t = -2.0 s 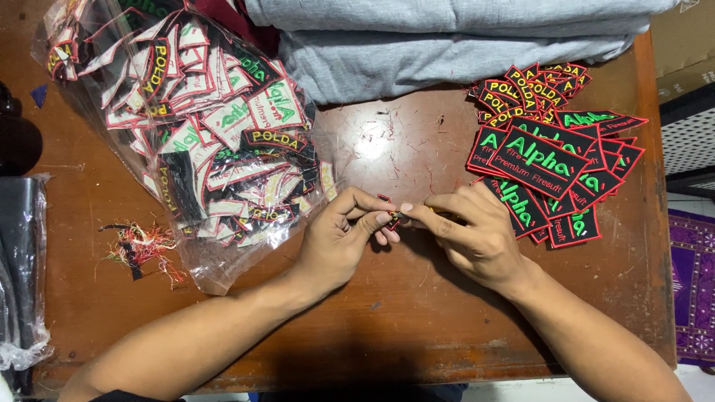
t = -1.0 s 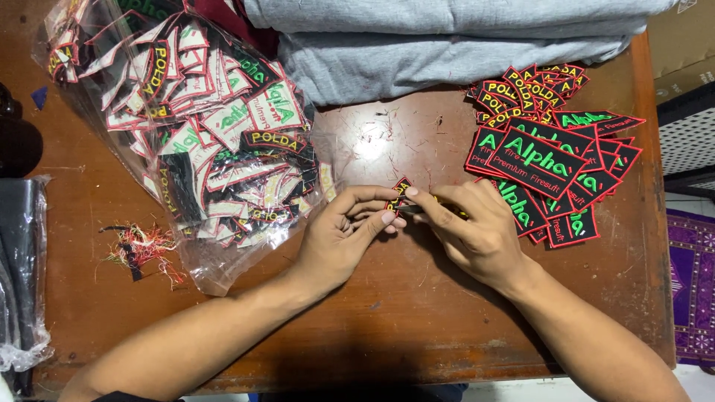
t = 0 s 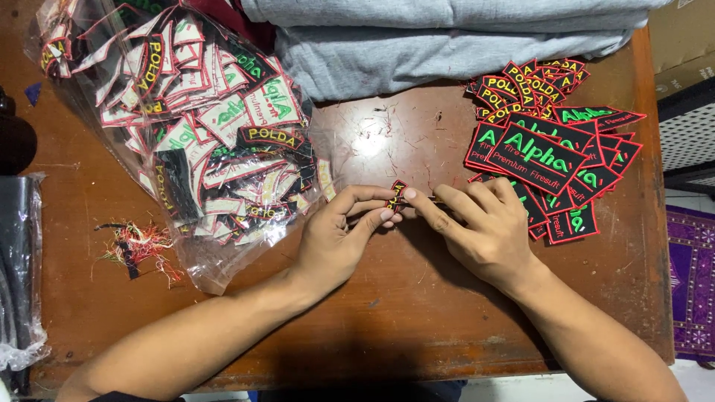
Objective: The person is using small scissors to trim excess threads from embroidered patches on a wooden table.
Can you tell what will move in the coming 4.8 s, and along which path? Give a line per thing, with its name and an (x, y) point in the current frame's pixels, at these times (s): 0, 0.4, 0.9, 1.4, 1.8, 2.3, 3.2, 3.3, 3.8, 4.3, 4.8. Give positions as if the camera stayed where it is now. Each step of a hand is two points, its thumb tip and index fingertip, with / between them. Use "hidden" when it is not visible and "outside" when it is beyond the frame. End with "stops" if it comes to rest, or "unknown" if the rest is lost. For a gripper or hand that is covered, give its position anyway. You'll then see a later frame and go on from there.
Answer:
right hand: (436, 205)/(407, 193) (429, 206)/(406, 197) (429, 207)/(407, 200) (428, 208)/(408, 197) (421, 214)/(407, 202) (421, 211)/(406, 203) (424, 205)/(406, 197) (424, 206)/(406, 198) (423, 206)/(406, 196) (430, 204)/(408, 196) (430, 205)/(406, 195)

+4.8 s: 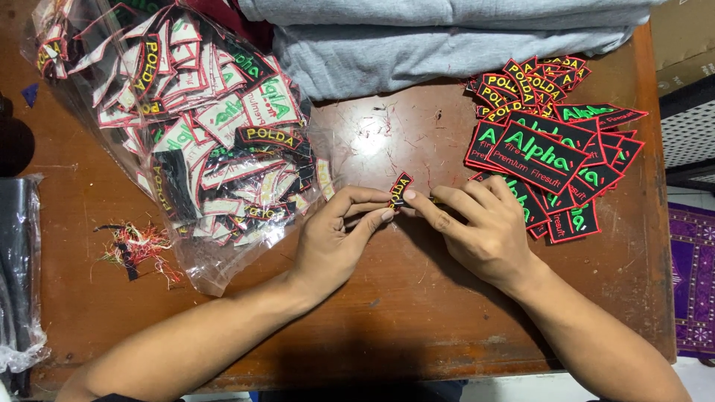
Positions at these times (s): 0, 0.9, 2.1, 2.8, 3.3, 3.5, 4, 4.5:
yellow-handled thread snips: (433, 202) (435, 202) (427, 206) (419, 205) (417, 209) stops
left hand: (393, 213)/(394, 198) (390, 211)/(391, 195) (393, 212)/(391, 193) (393, 210)/(391, 174) (393, 212)/(396, 192) stops

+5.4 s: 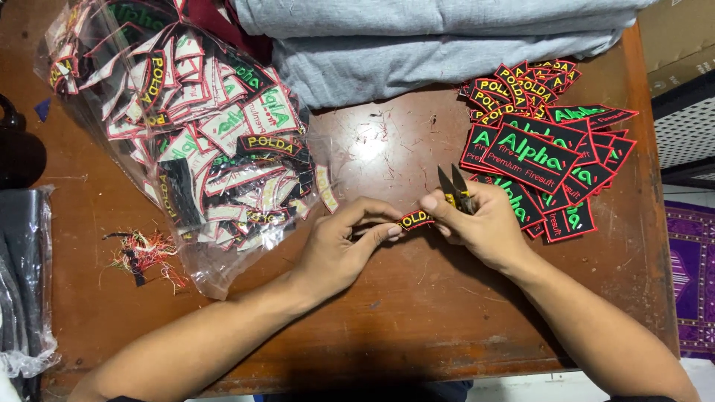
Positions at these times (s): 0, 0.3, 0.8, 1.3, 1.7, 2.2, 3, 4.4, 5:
small curved POLDA patch: (416, 219) (411, 230) (408, 223) (409, 220) (397, 204) (407, 205) (399, 216) stops
yellow-handled thread snips: (459, 195) (449, 216) (448, 220) (451, 216) (455, 211) (460, 205) (448, 214) (431, 203) (429, 203)
left hand: (397, 227)/(400, 214) (404, 230)/(408, 232) (398, 232)/(407, 226) (396, 229)/(404, 227) (385, 208)/(393, 214) (390, 217)/(401, 210) (385, 224)/(403, 219) (387, 217)/(391, 212) (386, 219)/(392, 220)
right hand: (426, 199)/(430, 211) (409, 218)/(411, 225) (415, 213)/(414, 218) (420, 210)/(419, 215) (412, 209)/(410, 214) (421, 194)/(413, 200) (419, 211)/(411, 221) (417, 221)/(409, 201) (423, 212)/(411, 206)

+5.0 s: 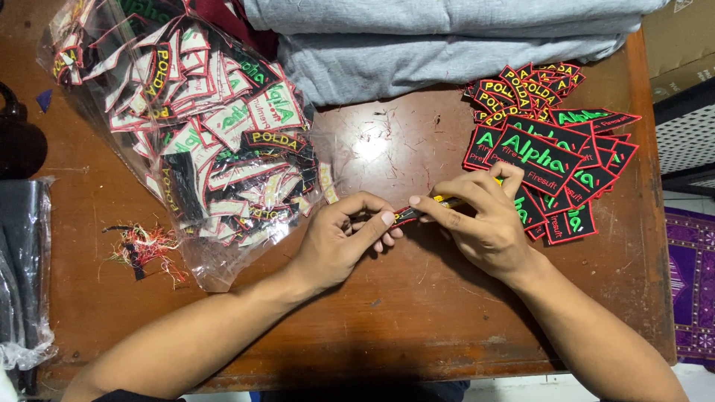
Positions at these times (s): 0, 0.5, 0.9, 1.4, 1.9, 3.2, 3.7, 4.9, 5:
small curved POLDA patch: (402, 217) (402, 219) (403, 218) (402, 216) (402, 218) (410, 201) (393, 213) (401, 220) (399, 217)
yellow-handled thread snips: (435, 202) (434, 203) (434, 204) (435, 201) (435, 205) (474, 200) (443, 261) (434, 261) (434, 263)
left hand: (391, 218)/(397, 218) (391, 221)/(399, 221) (392, 222)/(400, 222) (389, 219)/(397, 219) (391, 221)/(398, 221) (386, 209)/(393, 207) (389, 211)/(392, 220) (392, 216)/(388, 207) (394, 215)/(389, 201)
right hand: (428, 211)/(416, 205) (427, 215)/(416, 206) (429, 213)/(417, 207) (431, 211)/(418, 203) (428, 213)/(417, 207) (428, 204)/(424, 182) (413, 230)/(402, 229) (417, 235)/(412, 229) (417, 235)/(412, 230)

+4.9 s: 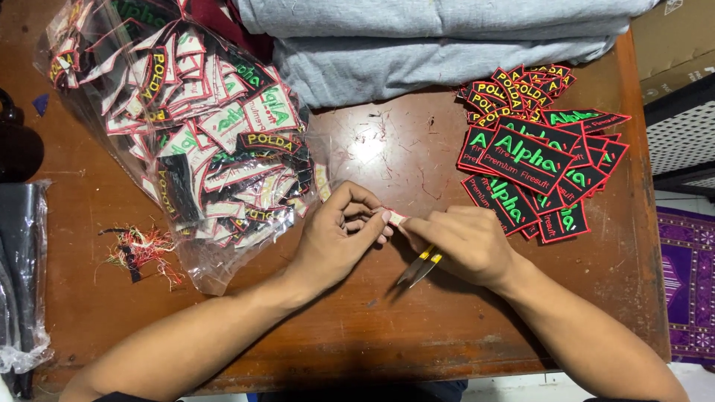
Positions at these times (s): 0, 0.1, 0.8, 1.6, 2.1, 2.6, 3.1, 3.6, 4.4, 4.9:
small curved POLDA patch: (395, 219) (393, 216) (389, 219) (389, 220) (385, 221) (385, 217) (381, 209) (380, 210) (383, 215) (384, 217)
yellow-handled thread snips: (428, 259) (428, 261) (442, 248) (446, 238) (446, 239) (455, 222) (439, 197) (437, 192) (434, 198) (433, 200)
left hand: (387, 215)/(383, 206) (388, 214)/(383, 201) (398, 231)/(394, 222) (397, 225)/(401, 209) (398, 227)/(404, 212) (395, 223)/(399, 210) (391, 210)/(397, 199) (389, 212)/(396, 201) (395, 222)/(399, 210) (396, 223)/(400, 211)
right hand: (411, 233)/(406, 228) (410, 233)/(406, 229) (406, 225)/(403, 223) (405, 222)/(403, 208) (409, 221)/(406, 219) (424, 206)/(423, 196) (424, 199)/(414, 175) (418, 209)/(415, 192) (415, 213)/(411, 202) (416, 214)/(411, 205)

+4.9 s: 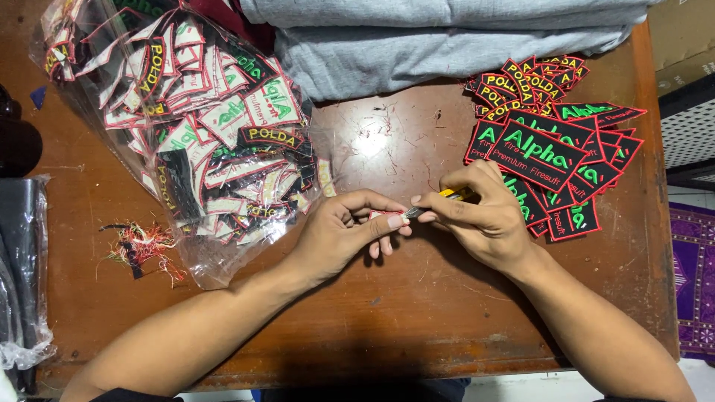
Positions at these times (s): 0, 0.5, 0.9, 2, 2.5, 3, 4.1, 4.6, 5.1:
small curved POLDA patch: (389, 216) (389, 216) (390, 217) (398, 216) (397, 216) (398, 216) (404, 212) (407, 224) (402, 216)
yellow-handled thread snips: (440, 199) (441, 199) (441, 199) (439, 199) (438, 200) (438, 200) (459, 203) (454, 210) (448, 219)
right hand: (422, 214)/(417, 204) (423, 214)/(418, 205) (422, 211)/(419, 205) (419, 216)/(414, 201) (419, 217)/(415, 204) (420, 215)/(416, 204) (430, 217)/(427, 197) (422, 210)/(423, 218) (419, 219)/(412, 209)

